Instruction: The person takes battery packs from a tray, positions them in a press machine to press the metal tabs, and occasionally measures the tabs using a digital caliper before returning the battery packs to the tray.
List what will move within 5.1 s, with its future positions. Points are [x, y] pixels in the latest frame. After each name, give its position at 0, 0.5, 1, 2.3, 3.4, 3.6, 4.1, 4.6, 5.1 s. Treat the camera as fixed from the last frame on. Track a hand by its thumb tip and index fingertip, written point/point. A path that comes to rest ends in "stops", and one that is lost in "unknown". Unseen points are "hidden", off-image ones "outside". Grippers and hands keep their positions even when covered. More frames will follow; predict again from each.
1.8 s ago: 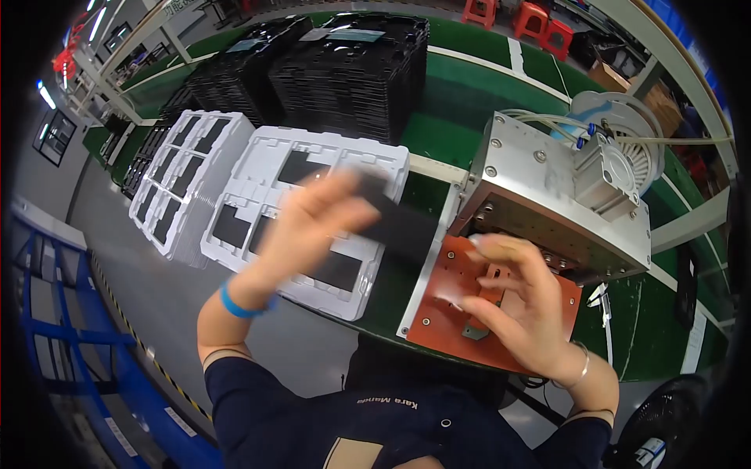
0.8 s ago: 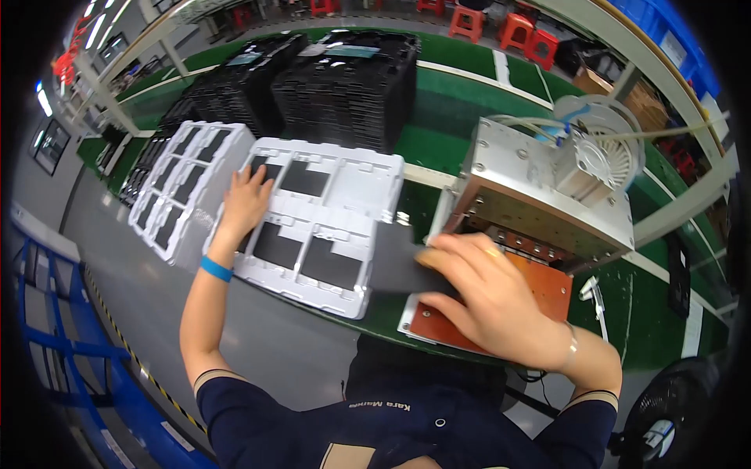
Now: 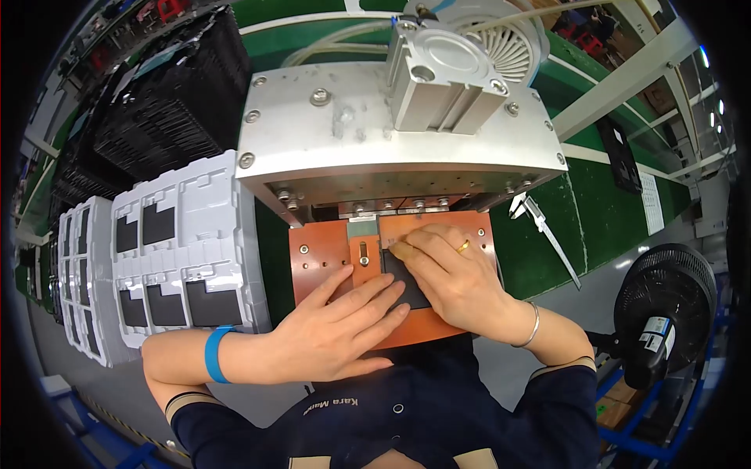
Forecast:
black L-shaped battery pack: [405, 283] [406, 279] [409, 247] [410, 251] [438, 266] [422, 320] [201, 285] [189, 204] [201, 218]
left hand: [386, 366]/[404, 312] [383, 362]/[401, 309] [383, 337]/[395, 269] [383, 329]/[397, 272] [377, 318]/[392, 282] [387, 295]/[386, 307] [193, 310]/[206, 292] [172, 222]/[173, 198] [183, 239]/[177, 214]
right hand: [414, 268]/[398, 247] [415, 266]/[404, 236] [426, 279]/[430, 249] [428, 282]/[431, 255] [453, 278]/[463, 250] [462, 311]/[479, 316] [425, 308]/[425, 303] [338, 358]/[318, 354] [366, 347]/[356, 343]

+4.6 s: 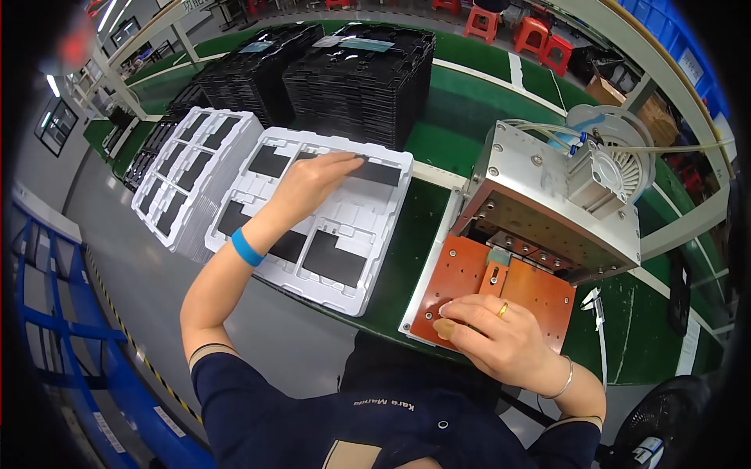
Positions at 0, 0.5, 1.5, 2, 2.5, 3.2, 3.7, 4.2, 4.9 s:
black L-shaped battery pack: [373, 172] [370, 189] stops
black L-shaped battery pack: [305, 158] [305, 158] [428, 276] [477, 322] [481, 332] [483, 337] [488, 314] [484, 328] [482, 331]
left hand: [344, 177]/[358, 159] [341, 195]/[343, 174] [546, 354]/[537, 335] [470, 328]/[491, 317] [466, 358]/[498, 328] [466, 355]/[498, 320] [479, 335]/[504, 304] stops
right hand: [453, 338]/[445, 327] [470, 341]/[467, 334] [569, 345]/[591, 339] [513, 346]/[530, 322] [515, 304]/[516, 284] [513, 343]/[526, 313] [518, 319]/[530, 293] [519, 317]/[529, 296] [519, 317]/[529, 300]

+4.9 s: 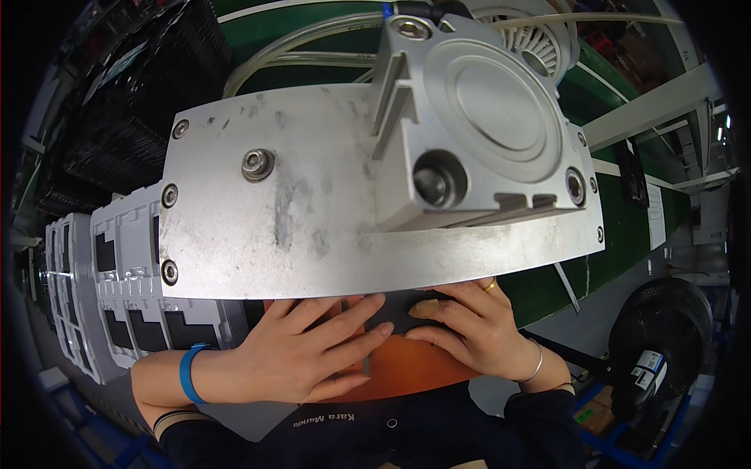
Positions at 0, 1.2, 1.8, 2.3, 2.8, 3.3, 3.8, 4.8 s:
black L-shaped battery pack: [400, 311] [398, 424] [370, 359] [370, 358] [370, 361] [370, 359] [367, 357] [125, 237]
silver digital caliper: [562, 279] [562, 279] [556, 255] [516, 333] [506, 332] [507, 333] [499, 338] [562, 251]
left hand: [358, 377]/[382, 334] [385, 439]/[388, 429] [399, 380]/[397, 352] [394, 381]/[393, 358] [394, 384]/[393, 359] [394, 380]/[396, 353] [390, 377]/[392, 351] [119, 250]/[117, 226]
right hand: [415, 335]/[419, 313] [436, 460]/[436, 459] [557, 266]/[564, 249] [506, 353]/[535, 319] [493, 354]/[519, 323] [496, 358]/[522, 329] [491, 365]/[513, 337] [554, 254]/[566, 241]

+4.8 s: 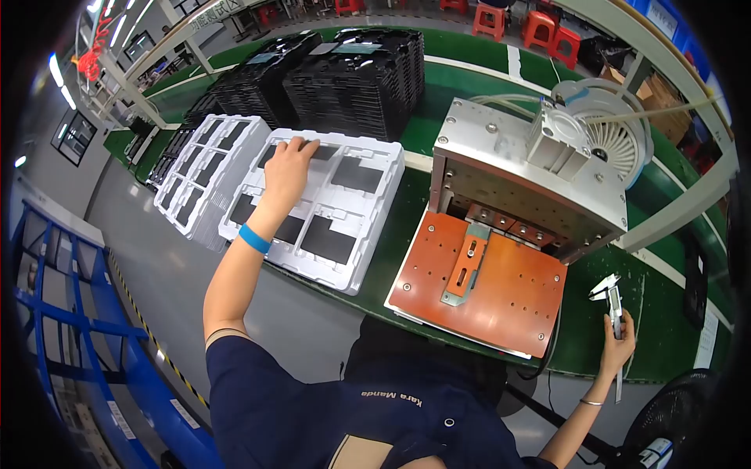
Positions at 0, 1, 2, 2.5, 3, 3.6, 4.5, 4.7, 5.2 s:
black L-shaped battery pack: [287, 229] [292, 228] [521, 328] [496, 289] [490, 286] [492, 287] [498, 266] [497, 271] [495, 278]
left hand: [306, 157]/[315, 142] [302, 215]/[296, 213] [529, 320]/[533, 301] [444, 291]/[466, 270] [447, 339]/[481, 299] [445, 335]/[481, 304] [459, 318]/[486, 284] [459, 316]/[488, 283] [456, 321]/[486, 285]
right hand: [609, 318]/[621, 310] [374, 392]/[372, 433] [543, 361]/[565, 370] [493, 319]/[504, 293] [499, 281]/[497, 259] [500, 279]/[502, 254] [503, 291]/[511, 269] stops

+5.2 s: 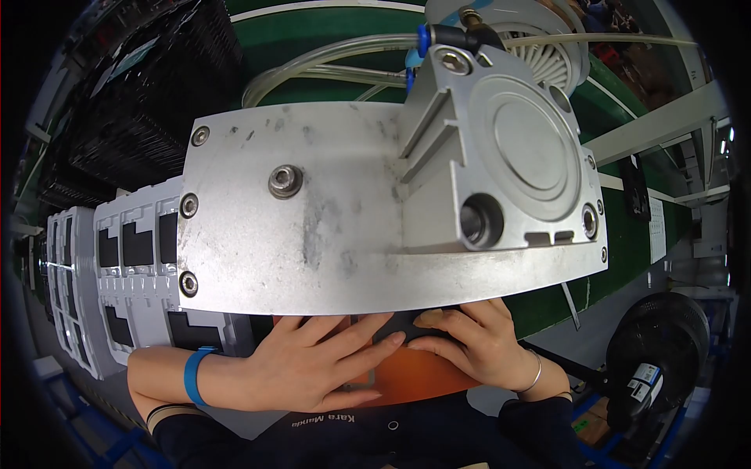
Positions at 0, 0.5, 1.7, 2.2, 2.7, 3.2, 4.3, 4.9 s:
black L-shaped battery pack: [401, 325] [399, 333] [443, 326] [446, 365] [343, 410] [137, 334] [150, 334] [150, 334]
black L-shaped battery pack: [117, 327] [117, 327] [117, 327] [117, 327] [117, 327] hidden [127, 332] [171, 286]
black L-shaped battery pack: [192, 333] [192, 333] [192, 333] [192, 333] [192, 333] [192, 333] [185, 334] [424, 360]
left hand: [373, 398]/[392, 344] [371, 396]/[393, 343] [361, 383]/[378, 349] [377, 401]/[371, 382] [312, 411]/[291, 421] [109, 329]/[117, 326] [121, 308]/[118, 310] [180, 246]/[171, 257]
right hand: [416, 347]/[421, 322] [415, 345]/[422, 323] [456, 340]/[473, 313] [458, 378]/[486, 354] [479, 308]/[482, 285] [474, 292]/[476, 259] [202, 341]/[203, 311] [445, 366]/[446, 333]

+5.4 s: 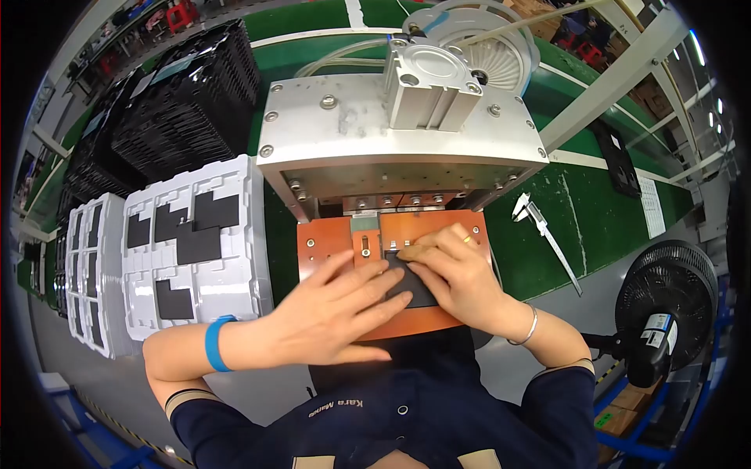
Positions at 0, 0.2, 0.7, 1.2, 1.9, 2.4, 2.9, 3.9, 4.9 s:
black L-shaped battery pack: [198, 244] [198, 244] [198, 244] [198, 244] [198, 244] [198, 244] [198, 244] [195, 244] [400, 258]
black L-shaped battery pack: [411, 283] [407, 281] [404, 281] [405, 249] [406, 254] [405, 255] [406, 246] [129, 296] [133, 305]
left hand: [387, 353]/[398, 298] [386, 354]/[402, 297] [385, 351]/[401, 294] [381, 334]/[393, 269] [384, 326]/[392, 274] [385, 325]/[393, 275] [383, 320]/[397, 268] [108, 296]/[99, 280] [138, 306]/[111, 284]
right hand: [419, 270]/[410, 254] [417, 272]/[401, 247] [412, 266]/[400, 239] [420, 278]/[425, 246] [422, 274]/[423, 245] [422, 275]/[425, 249] [420, 270]/[421, 244] [222, 280]/[212, 254] [430, 296]/[413, 270]

